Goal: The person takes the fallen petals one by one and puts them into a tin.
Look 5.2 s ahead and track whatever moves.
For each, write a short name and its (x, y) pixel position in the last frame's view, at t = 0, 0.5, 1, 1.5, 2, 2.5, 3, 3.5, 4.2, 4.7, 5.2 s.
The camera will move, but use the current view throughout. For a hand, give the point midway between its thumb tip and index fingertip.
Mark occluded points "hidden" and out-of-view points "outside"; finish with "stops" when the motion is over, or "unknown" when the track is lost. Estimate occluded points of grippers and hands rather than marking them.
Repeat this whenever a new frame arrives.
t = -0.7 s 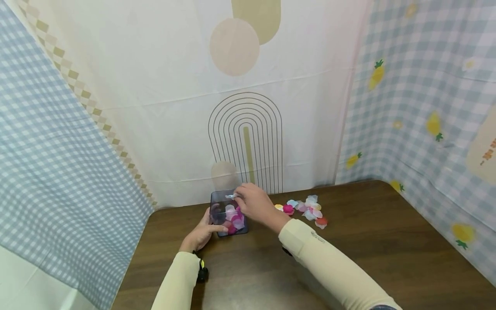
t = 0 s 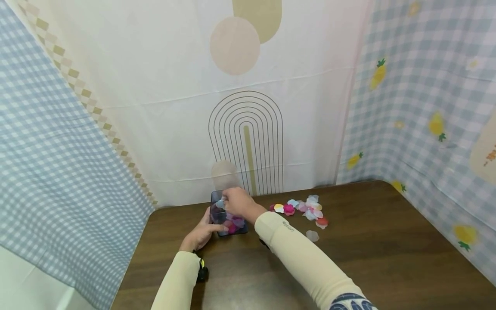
pale blue petal: (220, 204) (220, 207) (227, 215) stops
right hand: (227, 203) (224, 202) (224, 202) (224, 201) (222, 198) (223, 199) (256, 194) (290, 207) (280, 211) (273, 211) (274, 213)

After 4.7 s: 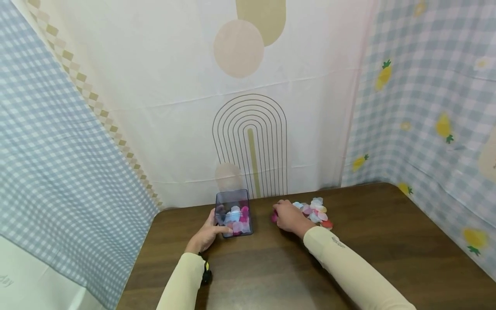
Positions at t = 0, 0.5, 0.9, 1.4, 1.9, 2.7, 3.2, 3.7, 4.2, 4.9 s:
yellow and white petal: hidden hidden hidden hidden hidden (273, 203) (273, 204) (251, 198) (237, 198) (234, 204)
right hand: (277, 213) (278, 215) (276, 214) (276, 213) (275, 214) (275, 203) (273, 202) (252, 196) (238, 196) (236, 202)

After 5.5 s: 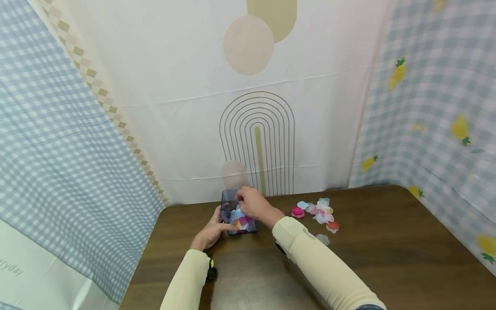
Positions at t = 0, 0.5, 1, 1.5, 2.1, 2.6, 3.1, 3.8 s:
right hand: (241, 202) (240, 202) (251, 191) (294, 195) (298, 211) (297, 216) (296, 214) (302, 212)

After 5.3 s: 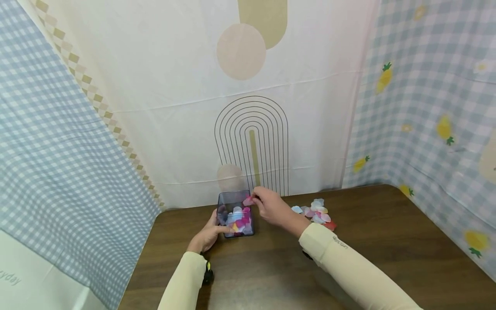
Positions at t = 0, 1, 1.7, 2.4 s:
bright pink petal: (249, 201) (236, 204) (238, 208) (244, 218)
right hand: (253, 200) (241, 202) stops

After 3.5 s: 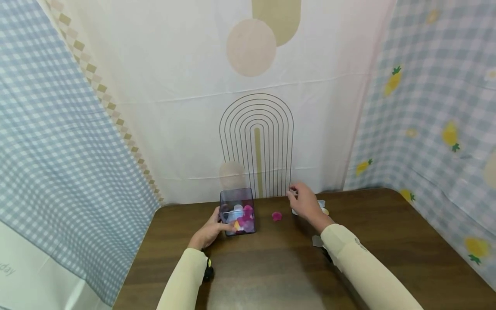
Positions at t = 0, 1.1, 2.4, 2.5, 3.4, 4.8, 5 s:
magenta petal: (277, 216) hidden hidden hidden (274, 201) (245, 200) (243, 203)
translucent white petal: (291, 192) hidden hidden hidden hidden (298, 211) (298, 211)
right hand: (291, 190) (283, 213) (290, 212) (291, 211) (275, 202) (246, 199) (244, 201)

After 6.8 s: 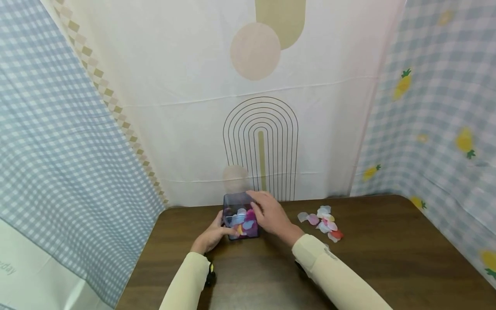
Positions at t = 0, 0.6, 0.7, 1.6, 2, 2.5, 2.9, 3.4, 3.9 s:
translucent white petal: (303, 216) (303, 216) (303, 216) (303, 216) (305, 220) (305, 221) (300, 220) (272, 208) (259, 202)
pale pink petal: (313, 219) (313, 219) (313, 219) hidden hidden hidden (304, 220) (275, 209) (262, 204)
right hand: (252, 199) (322, 196) (326, 197) (305, 218) (310, 222) (311, 222) (306, 220) (275, 210) (262, 205)

